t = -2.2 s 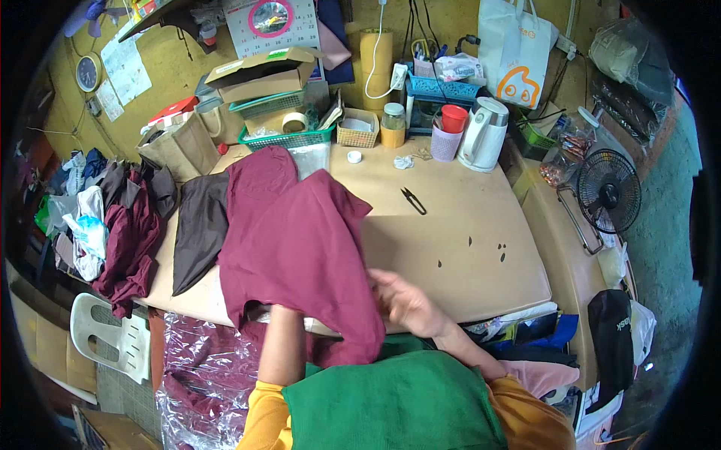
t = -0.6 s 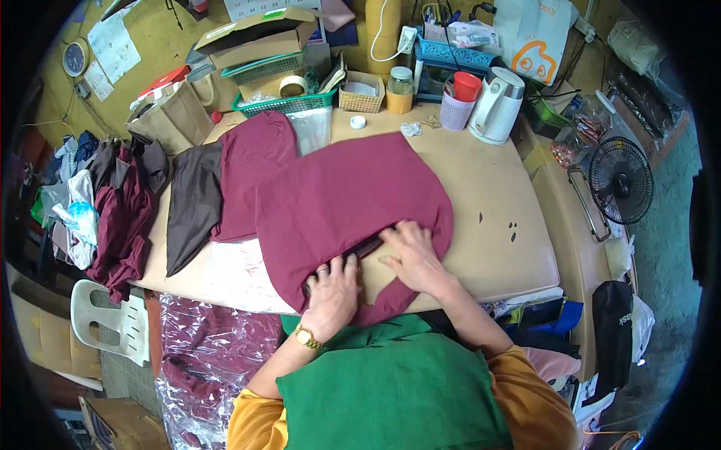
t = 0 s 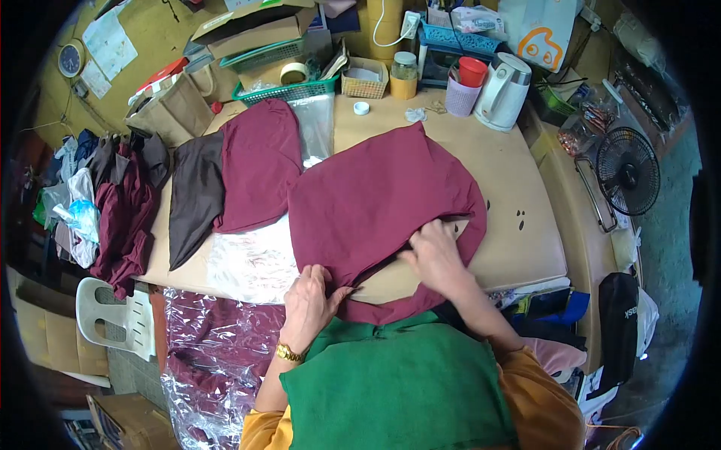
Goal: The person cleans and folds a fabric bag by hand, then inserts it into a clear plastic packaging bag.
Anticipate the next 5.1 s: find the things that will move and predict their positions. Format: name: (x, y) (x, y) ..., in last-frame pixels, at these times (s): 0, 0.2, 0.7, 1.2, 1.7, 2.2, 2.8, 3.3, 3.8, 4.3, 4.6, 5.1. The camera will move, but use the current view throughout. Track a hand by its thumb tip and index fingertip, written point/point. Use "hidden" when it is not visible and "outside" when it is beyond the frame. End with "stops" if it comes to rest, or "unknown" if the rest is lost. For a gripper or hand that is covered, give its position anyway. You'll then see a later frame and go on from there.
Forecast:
maroon fabric shoulder bag: (381, 202) (389, 206) (395, 202) (394, 206) (386, 220) (376, 217) (361, 202) (353, 195) (348, 193) (349, 190) (345, 194) (342, 193)
left hand: (342, 286)/(328, 279) (351, 286)/(341, 286) (356, 294)/(337, 290) (357, 302)/(340, 298) (314, 300)/(299, 302) (280, 185)/(273, 201) (387, 314)/(380, 273) (396, 282)/(375, 258) (401, 249)/(389, 251) (396, 241)/(385, 243) (401, 238)/(382, 234) (397, 240)/(384, 242)
right hand: (405, 256)/(407, 238) (365, 294)/(364, 280) (362, 290)/(364, 287) (360, 291)/(369, 292) (488, 229)/(496, 230) (435, 154)/(435, 146) (441, 153)/(441, 154) (434, 170)/(442, 185) (419, 242)/(422, 263) (424, 231)/(418, 239) (419, 231)/(404, 240) (412, 236)/(402, 231)

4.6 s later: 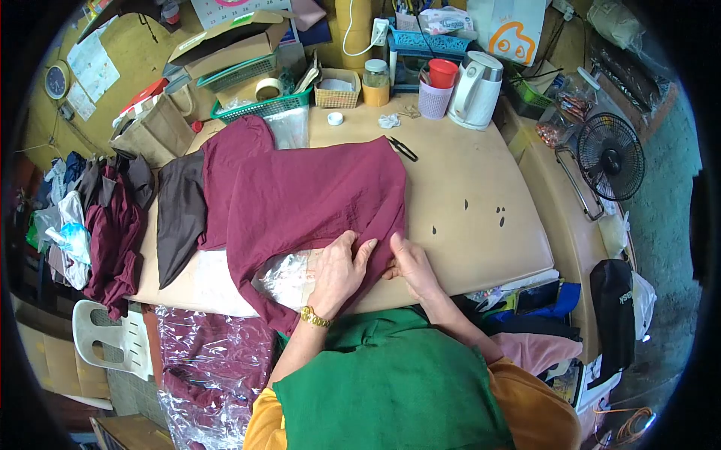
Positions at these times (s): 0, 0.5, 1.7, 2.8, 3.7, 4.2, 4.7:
maroon fabric shoulder bag: (318, 205) (316, 203) (327, 200) (330, 205) (327, 202) (331, 199) (356, 240)
left hand: (375, 244)/(356, 242) (370, 247)/(359, 249) (353, 269)/(344, 267) (342, 259)/(344, 261) (269, 264)/(295, 245) (290, 278)/(308, 264) (227, 264)/(230, 256)
right hand: (392, 236)/(381, 246) (386, 241)/(377, 237) (392, 219)/(390, 208) (355, 284)/(358, 283) (397, 272)/(403, 267) (314, 267)/(322, 258) (426, 188)/(428, 177)

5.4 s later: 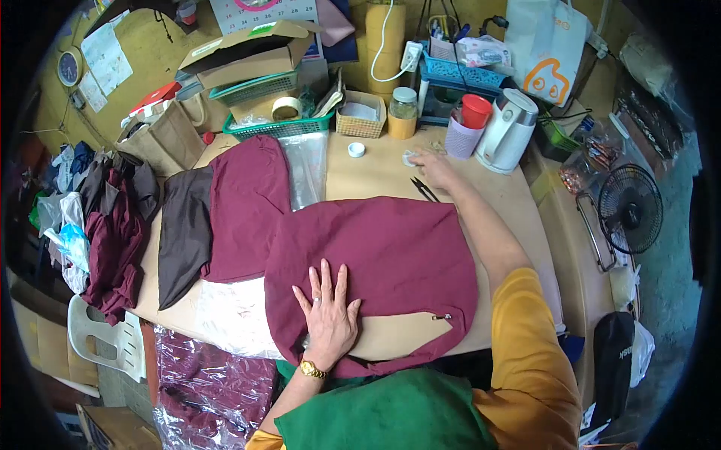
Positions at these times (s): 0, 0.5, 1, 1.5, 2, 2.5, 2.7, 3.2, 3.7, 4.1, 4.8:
maroon fabric shoulder bag: (372, 264) (362, 269) (364, 269) (368, 276) (367, 274) (375, 281) (385, 283) (384, 288) (374, 279) (374, 277) (384, 276)
small white cleaning cloth: (409, 157) (354, 148) (353, 162) (377, 323) (363, 319) (413, 277) (458, 247) (446, 246) (388, 323) (372, 317) hidden
left hand: (356, 302)/(343, 267) (355, 299)/(335, 265) (351, 298)/(335, 266) (360, 302)/(349, 273) (358, 300)/(349, 273) (348, 299)/(328, 265) (336, 247)/(319, 224) (337, 275)/(335, 265) (365, 318)/(362, 290) stops
right hand: (423, 166)/(411, 158) (353, 143)/(351, 144) (347, 153)/(351, 158) (380, 325)/(381, 322) (372, 318)/(371, 317) (419, 285)/(418, 284) (459, 241)/(459, 240) (447, 242)/(447, 240) (393, 321)/(391, 320) (385, 321)/(383, 321) (384, 318)/(380, 315)

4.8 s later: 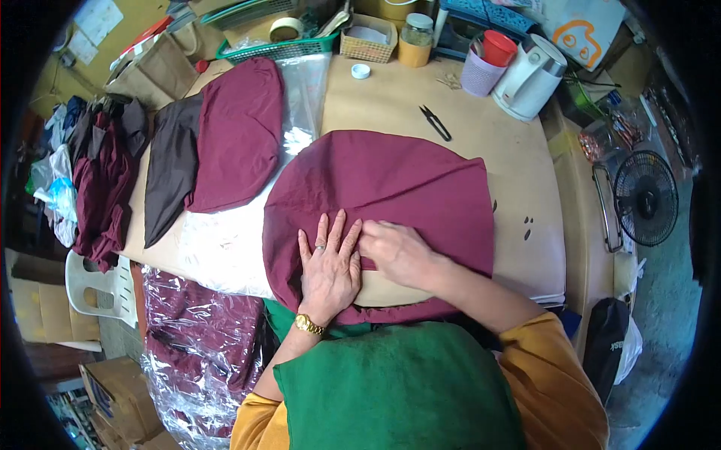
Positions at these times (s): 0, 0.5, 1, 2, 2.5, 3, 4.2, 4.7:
small white cleaning cloth: hidden hidden hidden (382, 284) (377, 278) (380, 260) hidden (359, 263)
left hand: (354, 256)/(357, 222) (353, 257)/(357, 223) (353, 257)/(356, 229) (340, 268)/(338, 264) (346, 255)/(334, 255) (354, 259)/(340, 256) stops
right hand: (376, 256)/(372, 253) (381, 263)/(381, 261) (380, 260)/(379, 261) (389, 280)/(389, 278) (382, 280)/(382, 276) (384, 269)/(384, 265) (387, 264)/(389, 264) (366, 260)/(369, 259)

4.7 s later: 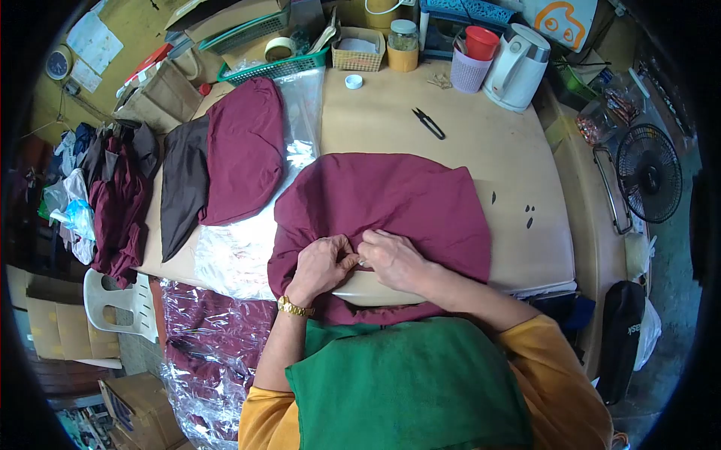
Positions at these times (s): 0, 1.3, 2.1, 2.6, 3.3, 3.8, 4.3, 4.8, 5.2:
maroon fabric shoulder bag: (381, 219) (387, 214) (388, 209) (389, 189) (398, 174) (390, 167) (386, 173) (372, 179) (365, 178)
small white cleaning cloth: (363, 261) (387, 248) (388, 234) (389, 225) (358, 245) (338, 259) (352, 287) (338, 278) (331, 266)
left hand: (362, 259)/(345, 255) (370, 256)/(355, 258) (366, 257)/(355, 258) (338, 281)/(329, 270) (346, 278)/(337, 257) (340, 277)/(333, 255) (337, 275)/(329, 254) stops
right hand: (369, 258)/(372, 257) (401, 252)/(401, 250) (382, 260)/(382, 256) (391, 223)/(396, 222) (352, 267)/(352, 266) (345, 264)/(348, 260) (352, 287)/(354, 284) (341, 277)/(341, 275) (335, 264)/(337, 264)

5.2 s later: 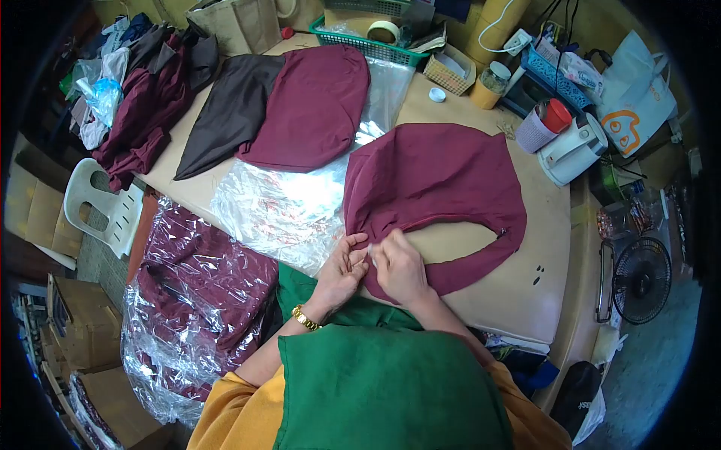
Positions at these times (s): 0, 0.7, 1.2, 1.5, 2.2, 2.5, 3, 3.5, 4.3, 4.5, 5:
maroon fabric shoulder bag: (434, 186) (434, 183) (434, 182) (436, 183) (436, 183) (422, 191) (400, 167) (404, 161) stops
small white cleaning cloth: (372, 252) (369, 258) (384, 261) (379, 255) (377, 246) (448, 243) (415, 193) (421, 193) (413, 251) (413, 264) (412, 251)
left hand: (369, 265)/(365, 236) (367, 262)/(364, 236) (365, 260)/(360, 233) (365, 259)/(361, 232) (363, 262)/(362, 236) (341, 235)/(351, 220) (429, 270)/(422, 268) (408, 275)/(414, 251) (405, 270)/(404, 241) stops
right hand: (376, 252)/(379, 252) (375, 254)/(379, 255) (385, 259)/(389, 261) (381, 257)/(386, 258) (382, 247)/(386, 249) (445, 243)/(444, 242) (420, 189)/(419, 188) (420, 186)/(422, 188) (420, 253)/(420, 253) (419, 258)/(419, 261) (419, 248)/(422, 250)

